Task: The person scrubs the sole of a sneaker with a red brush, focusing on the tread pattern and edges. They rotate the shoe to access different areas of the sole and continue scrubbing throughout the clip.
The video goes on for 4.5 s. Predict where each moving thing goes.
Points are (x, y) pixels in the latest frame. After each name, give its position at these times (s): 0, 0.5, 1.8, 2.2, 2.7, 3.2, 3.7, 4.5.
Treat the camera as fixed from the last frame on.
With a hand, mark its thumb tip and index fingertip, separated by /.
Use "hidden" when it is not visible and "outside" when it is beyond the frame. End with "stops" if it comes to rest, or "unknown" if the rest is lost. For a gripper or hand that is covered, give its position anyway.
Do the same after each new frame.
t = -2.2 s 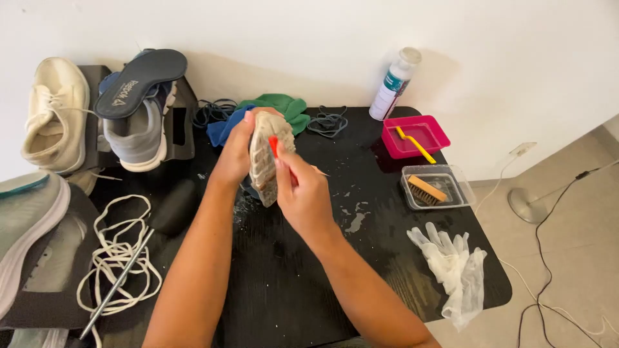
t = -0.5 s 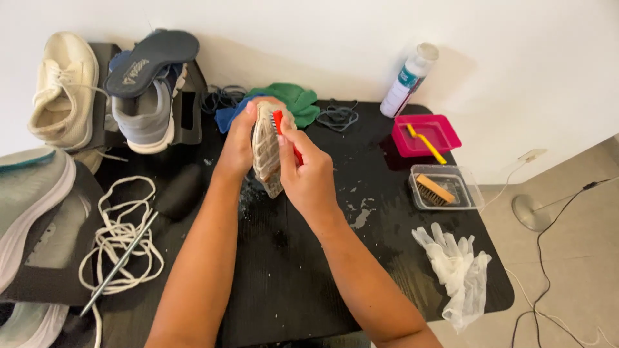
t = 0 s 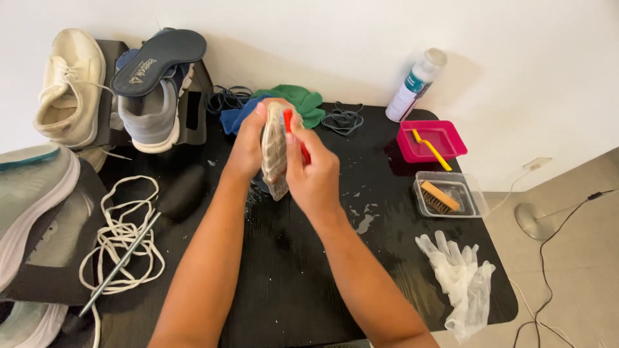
sneaker with white and orange sole: (274, 152) (270, 140) (267, 141) (278, 137) (272, 136) (270, 137) (274, 136) (276, 132)
red brush: (301, 147) (288, 143) (289, 185) (290, 184) (292, 167) (291, 163) (294, 158) (290, 165)
left hand: (265, 104)/(295, 106) (265, 97)/(295, 99) (236, 101)/(271, 102) (259, 96)/(290, 99) (251, 95)/(281, 95) (252, 96)/(282, 97) (259, 93)/(286, 96) (259, 91)/(285, 91)
right hand: (290, 138)/(287, 135) (277, 135)/(275, 122) (276, 175)/(273, 165) (282, 177)/(279, 168) (282, 161)/(282, 148) (282, 155)/(279, 145) (284, 148)/(284, 134) (284, 159)/(280, 147)

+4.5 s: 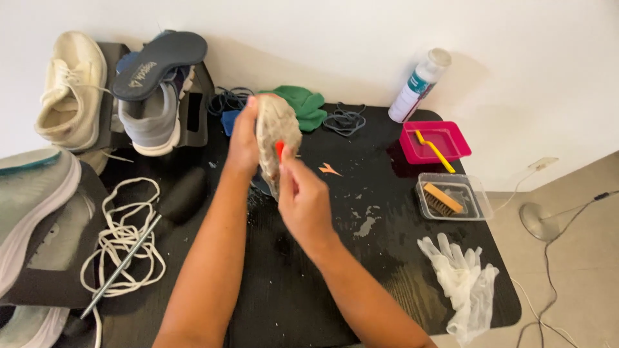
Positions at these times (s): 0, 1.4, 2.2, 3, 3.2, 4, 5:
sneaker with white and orange sole: (274, 138) (266, 150) (269, 145) (272, 147) stops
red brush: (288, 172) (289, 170) (298, 174) (309, 159) (306, 142) (315, 163) (307, 139)
left hand: (256, 97)/(283, 97) (244, 109)/(277, 108) (255, 104)/(254, 92) (280, 133)/(267, 104) (290, 137)/(279, 106) (280, 134)/(267, 104) (292, 138)/(277, 98)
right hand: (282, 166)/(277, 154) (279, 166)/(279, 153) (289, 169)/(290, 153) (299, 150)/(297, 156) (293, 133)/(294, 134) (305, 157)/(304, 157) (295, 129)/(295, 129)

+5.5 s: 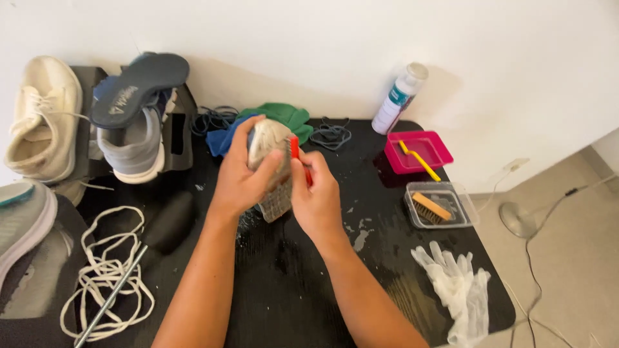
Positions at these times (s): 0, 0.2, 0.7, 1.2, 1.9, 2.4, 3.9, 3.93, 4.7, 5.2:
sneaker with white and orange sole: (272, 168) (272, 172) (291, 173) (292, 168) (286, 157) (275, 156) (266, 185) (264, 188) (251, 206) (249, 204)
red brush: (305, 171) (303, 188) (318, 200) (320, 200) (309, 190) (294, 194) (297, 216) (299, 216) (294, 189) (297, 200)
left hand: (281, 155)/(261, 115) (260, 141)/(269, 122) (278, 149)/(288, 132) (294, 161)/(292, 139) (288, 150)/(278, 133) (277, 145)/(270, 126) (258, 147)/(265, 147) (259, 149)/(266, 146) (259, 159)/(269, 155) (247, 150)/(263, 154)
right hand: (296, 161)/(296, 163) (305, 170)/(303, 156) (315, 178)/(307, 165) (317, 174)/(307, 161) (311, 172)/(305, 153) (294, 181)/(293, 162) (290, 214)/(288, 195) (291, 215)/(289, 196) (285, 185)/(281, 167) (289, 196)/(283, 183)

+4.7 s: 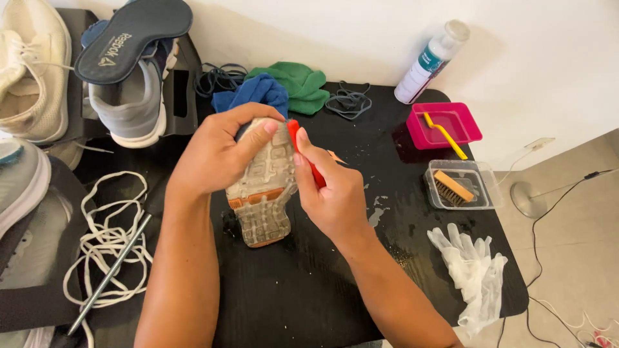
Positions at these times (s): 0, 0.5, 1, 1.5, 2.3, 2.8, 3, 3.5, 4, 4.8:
sneaker with white and orange sole: (262, 182) (260, 180) (261, 184) (267, 191) (262, 190) (310, 200) (320, 201) (286, 197) (289, 212) (284, 199)
red brush: (310, 164) (313, 177) (317, 205) (319, 206) (345, 182) (395, 182) (400, 181) (415, 201) (487, 202) (356, 221)
left hand: (273, 128)/(284, 124) (260, 117)/(277, 121) (233, 101)/(281, 127) (238, 114)/(299, 140) (246, 139)/(296, 126) (308, 160)/(318, 168) (329, 154)/(336, 144) (314, 230)/(326, 156) (329, 234)/(319, 173) (328, 223)/(319, 170)
right hand: (301, 159)/(297, 138) (304, 171)/(298, 157) (308, 202)/(305, 186) (309, 200)/(304, 183) (354, 190)/(343, 181) (392, 168)/(385, 173) (371, 170)/(394, 179) (417, 188)/(415, 196) (476, 196)/(478, 191) (354, 220)/(349, 210)

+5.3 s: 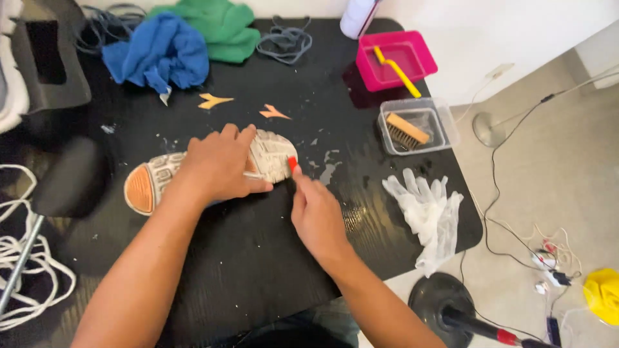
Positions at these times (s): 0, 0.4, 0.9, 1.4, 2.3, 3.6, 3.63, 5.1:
sneaker with white and orange sole: (213, 171) (214, 171) (213, 176) (215, 176) (235, 148) (230, 149) (229, 151) (197, 101)
red brush: (303, 189) (303, 184) (301, 162) (301, 155) (301, 215) (289, 185) (289, 187) (262, 147)
left hand: (272, 188)/(251, 132) (271, 187)/(251, 134) (272, 191)/(244, 141) (270, 196)/(248, 141) (274, 154)/(266, 141) (270, 152)/(265, 149) (268, 151)/(265, 149) (235, 97)/(236, 100)
right hand: (299, 189)/(292, 179) (299, 184)/(292, 176) (294, 158)/(290, 155) (294, 152)/(290, 152) (297, 217)/(293, 201) (283, 183)/(277, 175) (284, 187)/(278, 178) (262, 156)/(253, 131)

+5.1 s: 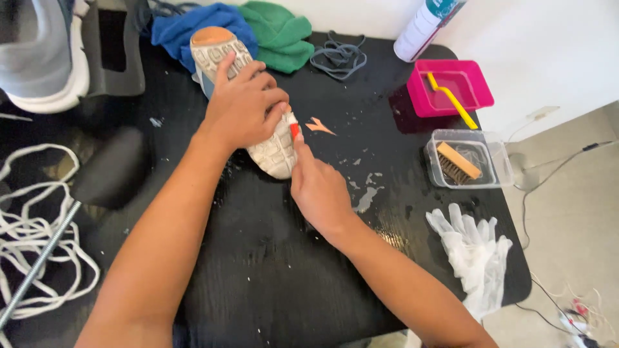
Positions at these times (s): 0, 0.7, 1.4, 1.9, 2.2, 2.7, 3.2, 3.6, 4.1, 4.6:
red brush: (303, 158) (304, 142) (308, 163) (309, 151) (309, 161) (305, 148) (304, 171) (302, 166) (305, 183) (309, 165)
right hand: (302, 167)/(296, 140) (303, 153)/(298, 133) (305, 164)/(299, 156) (308, 145)/(299, 147) (305, 154)/(310, 172) (302, 145)/(295, 133) (302, 174)/(294, 166) (298, 166)/(295, 166) (302, 184)/(295, 170) (304, 158)/(307, 171)

